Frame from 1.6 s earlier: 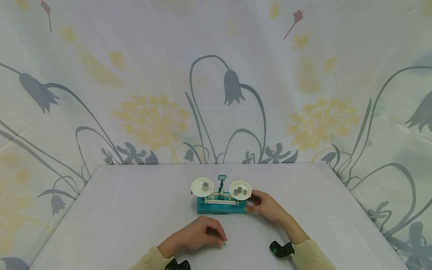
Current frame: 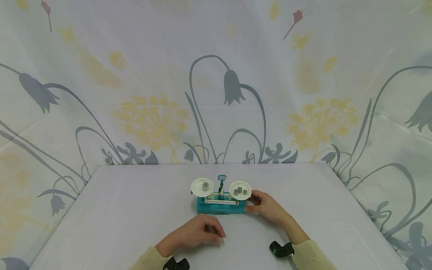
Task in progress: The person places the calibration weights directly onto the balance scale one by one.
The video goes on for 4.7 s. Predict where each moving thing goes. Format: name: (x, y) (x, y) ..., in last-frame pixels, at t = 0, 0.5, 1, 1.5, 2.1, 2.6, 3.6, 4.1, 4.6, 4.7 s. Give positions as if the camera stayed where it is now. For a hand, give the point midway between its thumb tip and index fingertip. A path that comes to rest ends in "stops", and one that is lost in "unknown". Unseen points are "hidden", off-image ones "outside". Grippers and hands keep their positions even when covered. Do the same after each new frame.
small metal calibration weight: (222, 241) (221, 237) (216, 230) (210, 223) (204, 216) (199, 212) (193, 194) (195, 187) (198, 184) (198, 184)
left hand: (225, 237) (224, 233) (219, 227) (214, 221) (207, 212) (202, 209) (196, 193) (198, 185) (200, 182) (201, 182)

